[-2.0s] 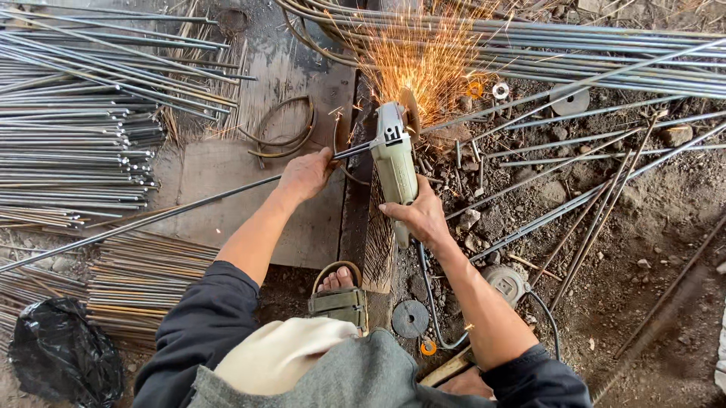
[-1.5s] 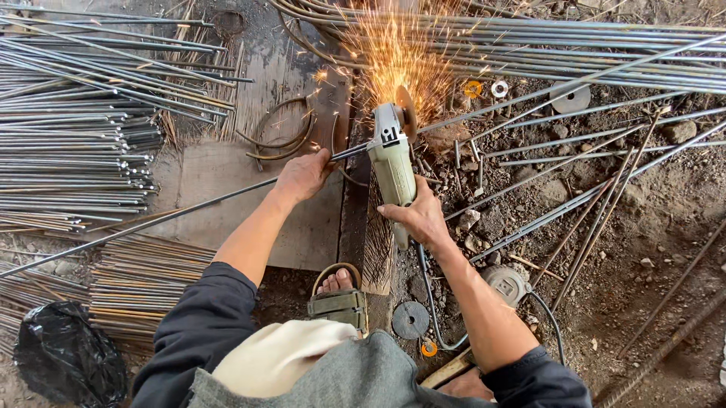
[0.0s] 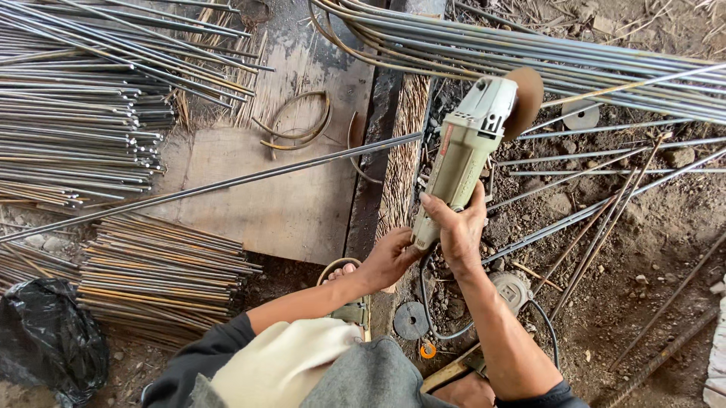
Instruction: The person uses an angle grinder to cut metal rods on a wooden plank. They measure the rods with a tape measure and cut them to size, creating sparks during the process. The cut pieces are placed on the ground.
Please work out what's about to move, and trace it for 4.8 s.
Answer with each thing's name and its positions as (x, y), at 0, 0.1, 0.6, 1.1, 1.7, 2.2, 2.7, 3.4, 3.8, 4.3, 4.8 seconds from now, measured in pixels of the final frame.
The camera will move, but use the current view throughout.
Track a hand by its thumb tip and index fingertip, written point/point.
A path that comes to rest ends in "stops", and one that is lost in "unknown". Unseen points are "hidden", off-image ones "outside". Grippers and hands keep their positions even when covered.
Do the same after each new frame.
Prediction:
angle grinder: (467, 153) (473, 155) (588, 164) (663, 222) (637, 236) hidden hidden hidden hidden hidden (652, 237)
pair of straight steel rods: (210, 187) (210, 187) (210, 187) (210, 187) (210, 187) (128, 198) (132, 198) (70, 243) (118, 242) (162, 183) (139, 61)
left hand: (425, 251)/(430, 243) (424, 247)/(425, 250) (370, 210)/(371, 217) (330, 196)/(340, 206) (295, 185)/(305, 198) (239, 176)/(253, 179) (202, 176)/(211, 176) (190, 218)/(198, 216) (234, 226)/(237, 231) (213, 190)/(215, 191) (174, 61)/(176, 56)
right hand: (417, 194)/(459, 169) (423, 195)/(464, 173) (528, 183)/(570, 182) (606, 237)/(659, 258) (607, 235)/(659, 259) unknown

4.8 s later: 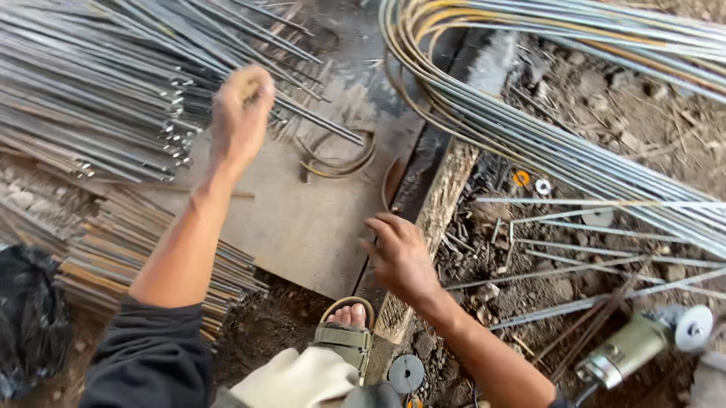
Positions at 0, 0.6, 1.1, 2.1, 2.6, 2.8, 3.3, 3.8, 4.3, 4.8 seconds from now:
pair of straight steel rods: (221, 70) (244, 77) (244, 77) (244, 77) (244, 77) (244, 77) hidden hidden hidden hidden
long straight steel rod: (607, 203) (607, 203) (607, 203) (607, 203) (607, 203) (607, 203) (607, 203) (607, 203) (666, 211) (635, 252)
bundle of U-bent steel rods: (544, 144) (557, 149) (557, 158) (548, 158) (560, 168) (556, 165) (546, 158) (543, 157) (540, 151) (538, 152)
left hand: (268, 88)/(272, 85) (510, 135)/(502, 143) (549, 135)/(532, 119) (241, 72)/(222, 66) (542, 138)/(526, 137) (537, 128)/(533, 134) (487, 109)/(470, 83) (456, 93)/(444, 85) (464, 89)/(451, 81) (466, 85)/(451, 77)
right hand: (362, 244)/(368, 220) (512, 275)/(533, 266) (513, 275)/(534, 264) (513, 275)/(533, 263) (512, 276)/(534, 265) (514, 275)/(537, 264) (512, 278)/(533, 267) (517, 275)/(538, 264) (610, 210)/(601, 203) (456, 263)/(459, 256)

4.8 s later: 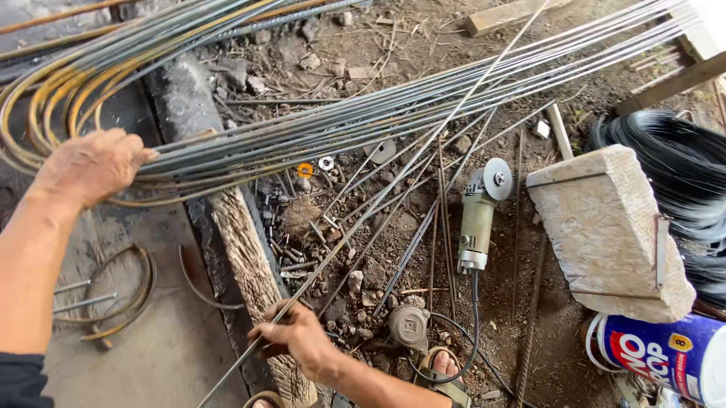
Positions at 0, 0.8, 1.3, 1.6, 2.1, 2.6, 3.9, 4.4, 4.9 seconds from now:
long straight steel rod: (408, 168) (336, 166) (249, 164) stops
U-bent steel rod: hidden (242, 266) (187, 250) (192, 260) (194, 258) (195, 262) (196, 262) (199, 260) (159, 302)
left hand: (150, 154)/(129, 157) (238, 268)/(224, 270) (119, 218)/(81, 220) (103, 241)/(90, 232) (111, 233)/(93, 237) (114, 233)/(87, 230) (111, 238)/(80, 232) (113, 236)/(80, 232) (168, 270)/(156, 279)
right hand: (268, 320)/(267, 313) (382, 123)/(384, 133) (455, 223)/(491, 228) (445, 226)/(487, 230) (451, 221)/(489, 230) (451, 222)/(489, 228) (449, 224)/(488, 229) (447, 227)/(487, 230) (447, 233)/(467, 218)

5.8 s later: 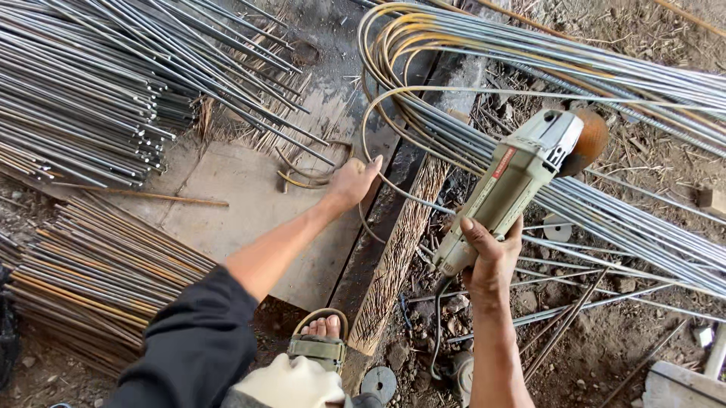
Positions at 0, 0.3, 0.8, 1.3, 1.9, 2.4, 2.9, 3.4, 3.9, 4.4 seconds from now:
angle grinder: (510, 184) (500, 184) (492, 163) (476, 147) (394, 81) (392, 82) stops
U-bent steel rod: (408, 196) (409, 171) (399, 167) (408, 175) (378, 157) (378, 159) (377, 162) stops
left hand: (383, 161)/(368, 177) (383, 130)/(372, 141) (433, 245)/(443, 254) (374, 110)/(356, 111) (366, 105)/(361, 118) stops
right hand: (466, 220)/(508, 196) (454, 220)/(498, 194) (440, 196)/(478, 175) (430, 183)/(473, 158) (374, 124)/(401, 97) (374, 120)/(398, 91) (375, 115)/(392, 90) (382, 116)/(393, 93) (370, 119)/(391, 93) (370, 119)/(392, 93)

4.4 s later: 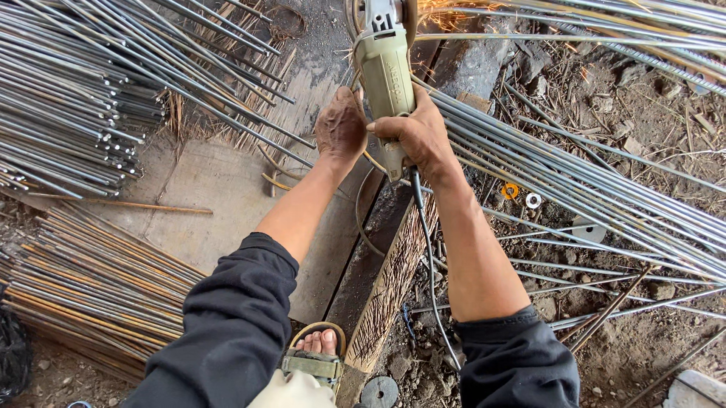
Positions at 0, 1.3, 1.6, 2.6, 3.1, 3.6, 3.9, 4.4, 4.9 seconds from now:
angle grinder: (386, 75) (383, 75) (382, 74) (380, 73) (493, 127) (563, 274) (591, 342) (616, 381) (622, 389)
U-bent steel rod: (377, 163) (376, 165) (378, 165) (384, 170) (396, 210) stops
left hand: (357, 93)/(352, 106) (356, 94)/(351, 103) (357, 94)/(351, 103) (350, 96)/(354, 111) (435, 271)/(435, 246) (457, 315)/(439, 305) (464, 134)/(447, 149) unknown
right hand: (360, 123)/(391, 80) (372, 125)/(389, 84) (372, 124)/(388, 86) (371, 123)/(390, 91) (444, 188)/(483, 143) (510, 287)/(543, 267) (537, 345)/(571, 328) outside/(557, 388) (550, 399)/(578, 379)

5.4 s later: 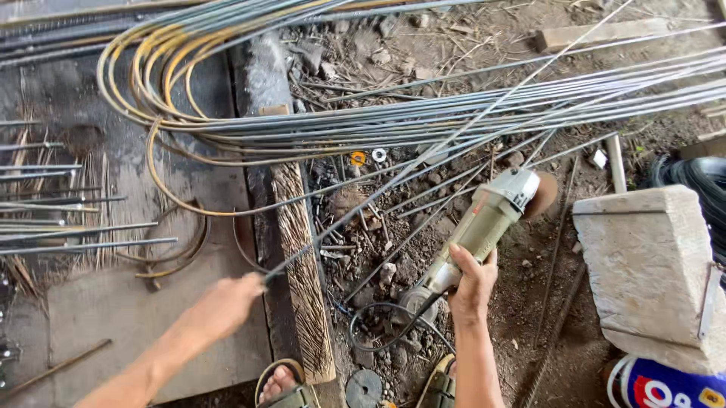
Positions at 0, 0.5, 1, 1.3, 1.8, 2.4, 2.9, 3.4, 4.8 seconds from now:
angle grinder: (482, 227) (458, 238) (446, 246) (486, 229) (532, 237) (510, 253) hidden hidden hidden
long straight steel rod: (437, 150) (375, 212) (375, 212) (375, 212) (336, 206) (352, 191) (277, 211) (277, 211) (265, 212)
tape measure: (415, 306) (415, 306) (415, 306) (415, 306) (415, 306) (413, 312) (337, 307) (217, 373) (276, 284)
left hand: (258, 277)/(255, 293) (378, 298)/(367, 281) (398, 311)/(387, 296) (371, 298)/(360, 283) (292, 261)/(279, 244) (282, 247)/(281, 241) outside/(139, 405) outside/(179, 367) outside
right hand: (448, 239)/(474, 229) (418, 245)/(440, 233) (407, 262)/(434, 246) (446, 244)/(482, 230) (501, 243)/(552, 241) (400, 333)/(407, 291) (326, 346)/(330, 307) outside/(211, 365) (294, 298)/(267, 269)

